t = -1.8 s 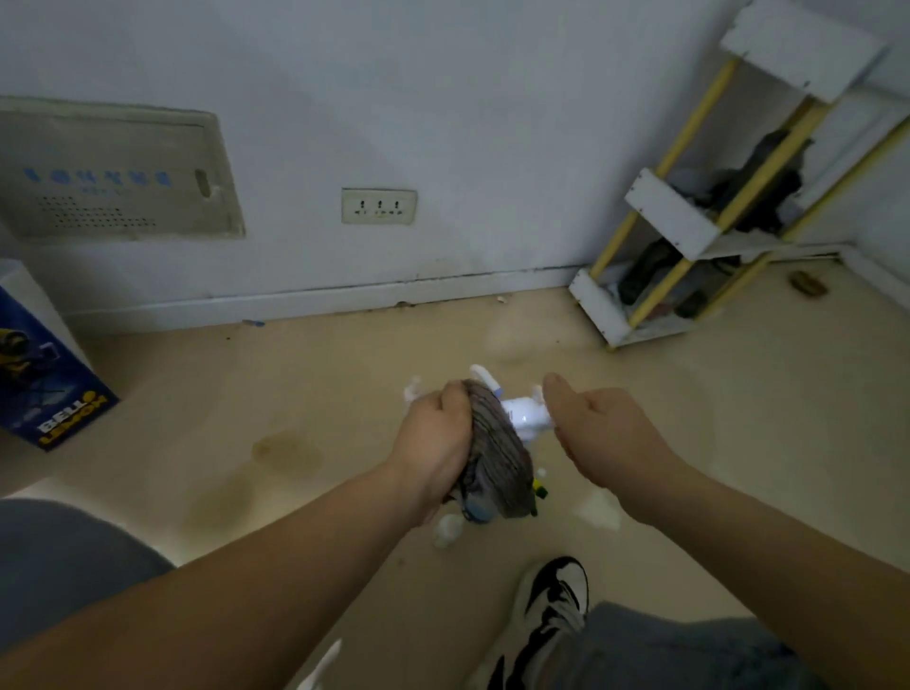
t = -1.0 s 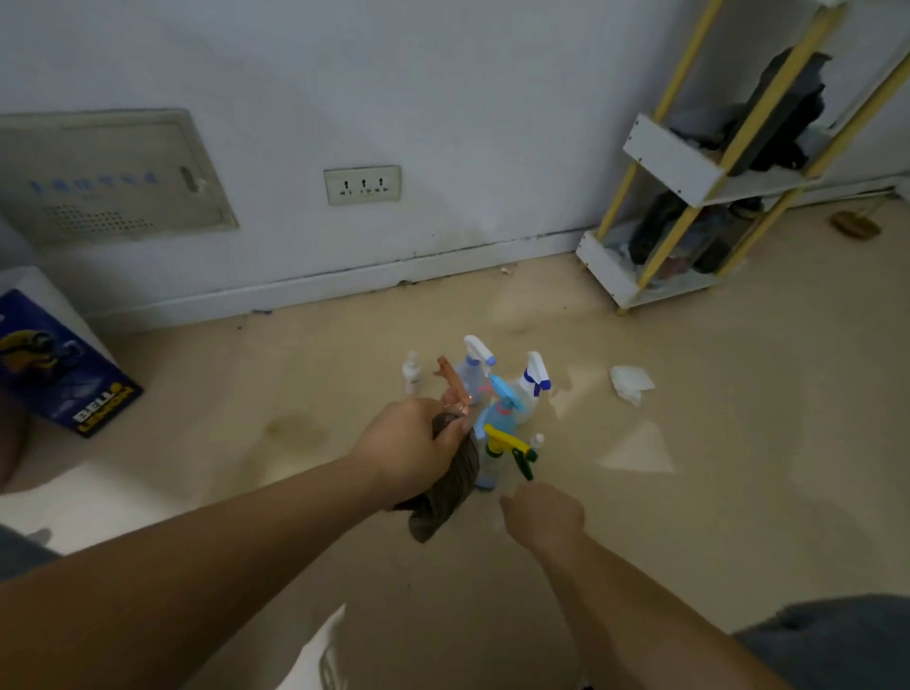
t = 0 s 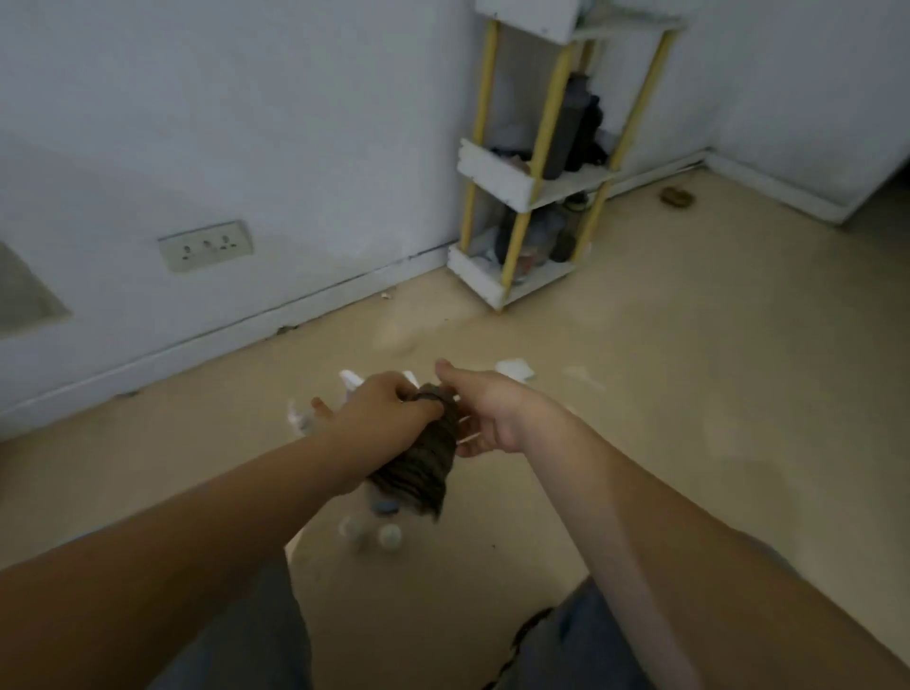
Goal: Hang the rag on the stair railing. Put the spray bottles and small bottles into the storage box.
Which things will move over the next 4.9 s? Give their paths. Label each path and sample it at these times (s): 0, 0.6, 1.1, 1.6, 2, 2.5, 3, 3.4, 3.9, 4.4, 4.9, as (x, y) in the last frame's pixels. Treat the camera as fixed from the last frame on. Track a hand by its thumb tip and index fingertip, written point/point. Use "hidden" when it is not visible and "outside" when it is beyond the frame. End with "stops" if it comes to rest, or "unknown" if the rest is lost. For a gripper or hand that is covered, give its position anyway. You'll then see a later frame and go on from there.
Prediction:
gray-brown striped rag: (421, 458) outside hidden hidden hidden hidden hidden hidden hidden hidden hidden
orange spray bottle: (321, 411) (321, 411) (321, 411) (321, 411) (321, 411) (321, 411) (321, 411) (321, 411) (339, 432) (346, 439) (360, 438)
lavender spray bottle with white head: (351, 381) (351, 381) (351, 381) (351, 381) (351, 381) (351, 381) (351, 381) (351, 381) (351, 381) (351, 381) (375, 371)
clear spray bottle with yellow-green head: (382, 502) (382, 502) (382, 502) (382, 502) (382, 502) (382, 502) (382, 502) (382, 502) (383, 478) (382, 474) (388, 472)
left hand: (443, 398)/(427, 410) outside unknown
right hand: (435, 364)/(432, 405) outside unknown

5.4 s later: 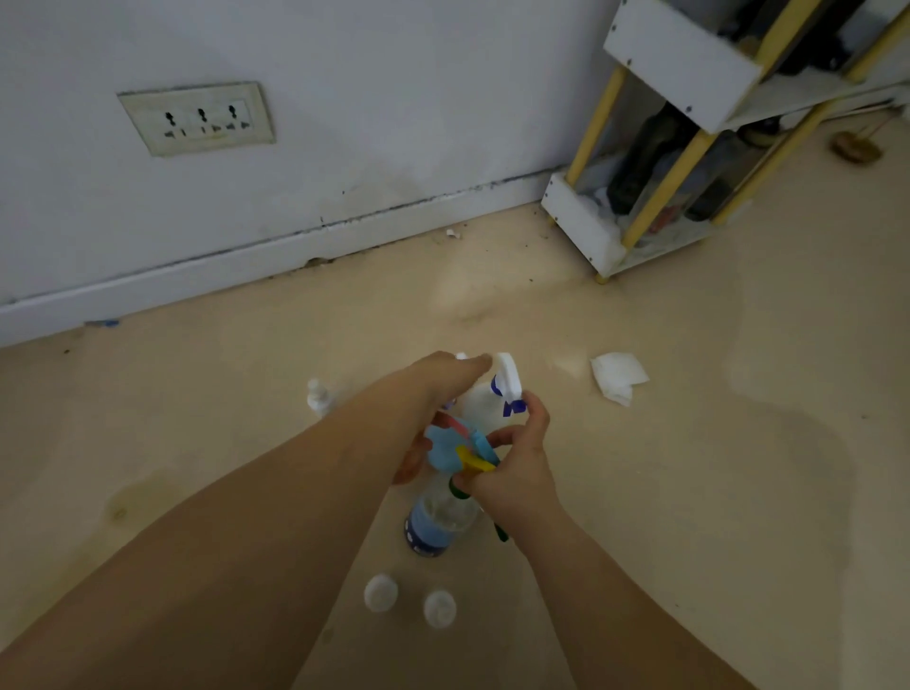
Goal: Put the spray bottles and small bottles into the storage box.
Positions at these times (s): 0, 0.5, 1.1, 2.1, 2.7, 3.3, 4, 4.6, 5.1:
orange spray bottle: (412, 458) (402, 434) (387, 400) hidden hidden hidden outside outside outside
lavender spray bottle with white head: (461, 359) (484, 362) (443, 299) hidden hidden hidden outside outside outside
light blue spray bottle: (455, 444) (467, 432) (428, 371) hidden hidden outside outside outside outside
white spray bottle with dark blue nozzle: (495, 394) (504, 382) (466, 329) hidden hidden outside outside outside outside
clear spray bottle with yellow-green head: (442, 511) (445, 501) (401, 440) hidden hidden hidden outside outside outside
left hand: (491, 354)/(463, 380) (525, 371)/(490, 389) (474, 309)/(455, 299) unknown
right hand: (451, 471)/(523, 389) (464, 459)/(510, 371) (415, 376)/(454, 323) unknown

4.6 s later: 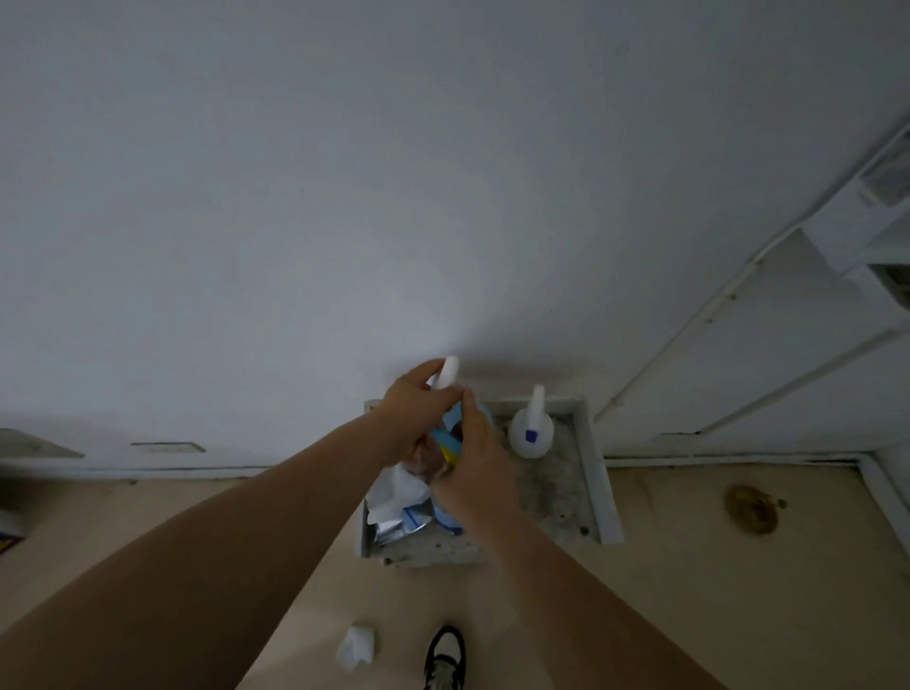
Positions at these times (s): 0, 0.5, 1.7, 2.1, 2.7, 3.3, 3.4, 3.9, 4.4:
tiny clear bottle with white cap: hidden hidden hidden hidden hidden hidden hidden outside (148, 688)
orange spray bottle: (421, 458) (399, 469) (397, 517) (394, 492) (385, 488) stops
lavender spray bottle with white head: (446, 376) (418, 387) (405, 429) (409, 408) (406, 418) (404, 428) stops
light blue spray bottle: (449, 430) (454, 432) (497, 425) stops
clear spray bottle with yellow-green head: (446, 506) (457, 491) (444, 489) (422, 454) (446, 463) stops
left hand: (462, 384)/(451, 361) (425, 383)/(415, 365) (412, 427)/(402, 412) (409, 412)/(397, 393) (316, 511)/(305, 476) outside outside outside outside
right hand: (419, 453)/(461, 390) (455, 464)/(461, 421) (440, 446)/(442, 442) (413, 414)/(419, 408) (317, 437)/(327, 424) outside outside outside outside

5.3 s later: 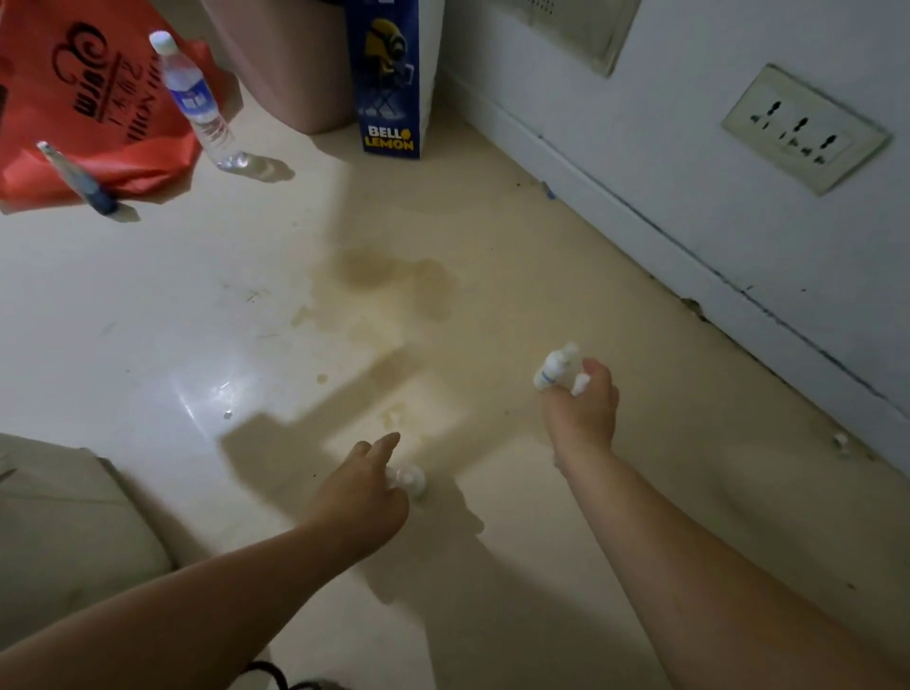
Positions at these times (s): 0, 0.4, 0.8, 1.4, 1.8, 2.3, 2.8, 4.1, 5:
small white bottle: (390, 478) (410, 472) (514, 388) hidden hidden hidden hidden hidden hidden
small white bottle: (412, 481) (427, 470) (569, 392) hidden hidden hidden hidden hidden hidden
small white pump bottle: (555, 368) (548, 371) (643, 388) hidden hidden hidden hidden hidden hidden
tiny clear bottle with white cap: (580, 384) (577, 357) (767, 376) hidden hidden hidden hidden hidden hidden
left hand: (392, 487)/(394, 429) (432, 466)/(421, 453) (539, 402)/(538, 397) unknown
right hand: (551, 384)/(575, 362) (562, 355)/(567, 347) (696, 357)/(704, 361) unknown

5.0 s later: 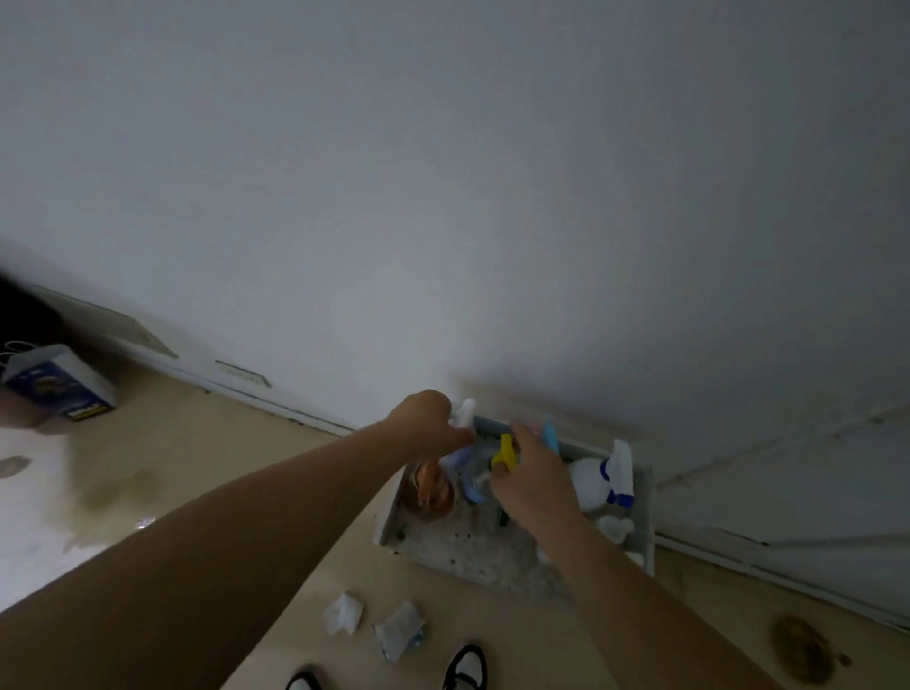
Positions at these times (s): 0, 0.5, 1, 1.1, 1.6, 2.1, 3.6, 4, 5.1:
orange spray bottle: (428, 488) (428, 488) (428, 488) (428, 488) (426, 496) (424, 492) (433, 507) (434, 499) (451, 500)
light blue spray bottle: (550, 438) (550, 438) (550, 438) (550, 438) (550, 438) (550, 438) (533, 471) (493, 450) (500, 448)
white spray bottle with dark blue nozzle: (597, 481) (597, 481) (597, 481) (597, 481) (597, 481) (597, 481) (597, 481) (597, 481) (567, 486)
clear spray bottle with yellow-green head: (486, 474) (481, 456) (471, 453) (468, 460) (470, 467) (473, 470) (505, 515) stops
left hand: (472, 433)/(444, 434) (460, 394)/(469, 383) (416, 415)/(441, 401) (409, 457)/(442, 440) (426, 474)/(432, 455) (417, 469)/(428, 465) (456, 442)/(473, 436) (428, 450)/(444, 436) (521, 472)/(524, 480)
right hand: (497, 462)/(499, 429) (494, 410)/(490, 413) (479, 411)/(485, 409) (464, 423)/(472, 427) (466, 430)/(472, 442) (478, 439)/(474, 437) (548, 428)/(564, 434) (511, 428)/(512, 426) (587, 447)/(582, 467)

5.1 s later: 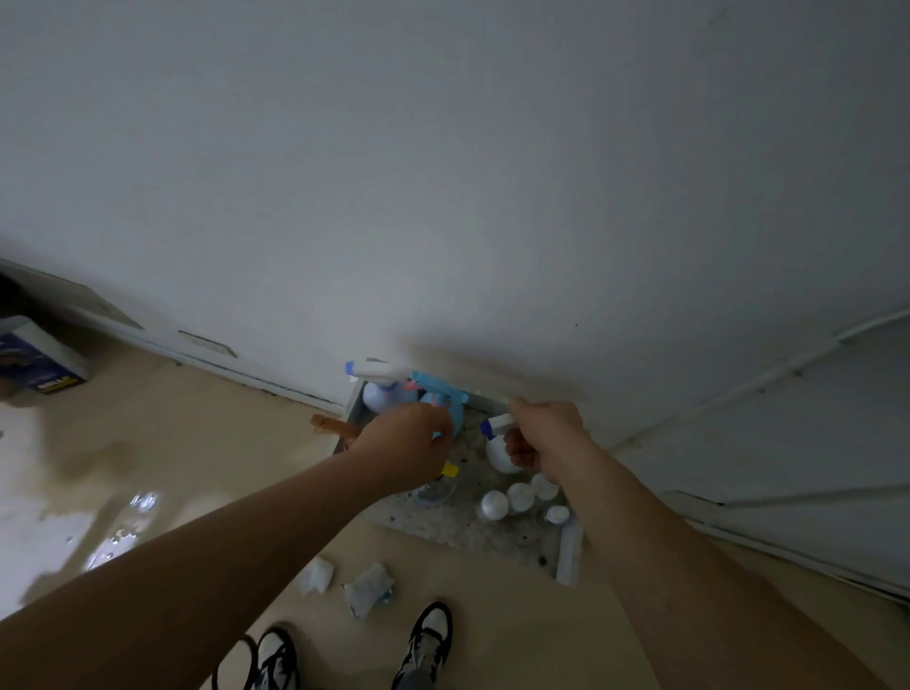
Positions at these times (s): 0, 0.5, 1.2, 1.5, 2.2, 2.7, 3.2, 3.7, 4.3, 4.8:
small white bottle: (493, 505) (493, 505) (483, 538) (479, 551) (466, 501) (471, 503) (475, 497) (477, 489) hidden hidden
small white bottle: (520, 498) (520, 498) (518, 501) (517, 500) (508, 512) (500, 511) (497, 513) (507, 503) stops
small white pump bottle: (545, 487) (545, 487) (545, 487) (545, 487) (545, 487) (545, 487) (545, 487) (544, 487) (532, 470) (525, 438)
white spray bottle with dark blue nozzle: (502, 445) (486, 426) stops
left hand: (441, 429)/(447, 438) (453, 453)/(459, 441) (488, 506)/(494, 493) (478, 496)/(461, 499) (471, 498)/(457, 502) (468, 496)/(460, 500) (473, 498)/(467, 487) (499, 520)/(491, 523) (499, 499)/(498, 502) (494, 493)/(496, 495)
right hand: (515, 405)/(511, 425) (503, 395)/(494, 404) (529, 503)/(517, 475) (533, 474)/(530, 468) (522, 494)/(511, 485) (515, 516)/(496, 502) (513, 517)/(495, 500) (538, 492)/(530, 462) (547, 460)/(539, 464) (531, 431)/(527, 417)

